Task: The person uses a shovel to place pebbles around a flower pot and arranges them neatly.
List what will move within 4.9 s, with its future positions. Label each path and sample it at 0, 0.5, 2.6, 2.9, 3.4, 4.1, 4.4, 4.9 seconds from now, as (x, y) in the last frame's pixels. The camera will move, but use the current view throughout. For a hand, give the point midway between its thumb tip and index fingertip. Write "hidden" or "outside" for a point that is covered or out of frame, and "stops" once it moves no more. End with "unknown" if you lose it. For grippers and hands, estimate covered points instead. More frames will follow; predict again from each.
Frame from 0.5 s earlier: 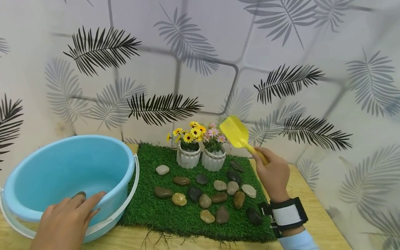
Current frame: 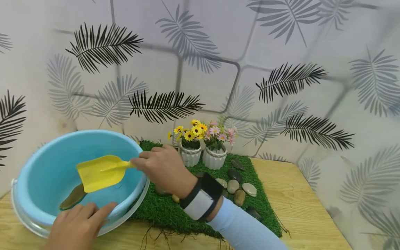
yellow plastic shovel: (112, 170) (116, 178) (103, 201) (101, 204) (85, 205) (97, 195) (88, 200) (69, 170)
light blue plastic bucket: (81, 182) (86, 182) (75, 196) (79, 193) (76, 189) (71, 186) (74, 185) (69, 186)
long flat olive-brown pebble: (73, 197) (73, 197) (73, 197) (74, 227) (52, 213) (57, 204) (59, 201) hidden
left hand: (127, 204) (133, 220) (131, 229) (127, 234) (121, 219) (111, 205) (114, 206) (107, 199)
right hand: (146, 159) (129, 161) (121, 177) (120, 177) (114, 188) (105, 172) (110, 186) (104, 161)

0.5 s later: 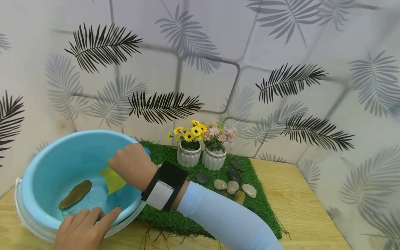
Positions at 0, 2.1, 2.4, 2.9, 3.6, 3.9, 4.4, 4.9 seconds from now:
yellow plastic shovel: (115, 179) (101, 202) (99, 206) (84, 207) (95, 197) (86, 201) (68, 171) (96, 194)
light blue plastic bucket: (84, 183) (73, 198) (77, 195) (74, 191) (69, 188) (72, 187) (67, 187) (65, 186)
long flat olive-brown pebble: (76, 194) (76, 194) (72, 230) (50, 215) (55, 206) (57, 202) hidden hidden
left hand: (132, 222) (130, 231) (126, 236) (120, 221) (109, 206) (113, 207) (106, 201) (105, 201)
right hand: (128, 162) (119, 178) (119, 179) (113, 189) (104, 173) (109, 187) (103, 162) (103, 178)

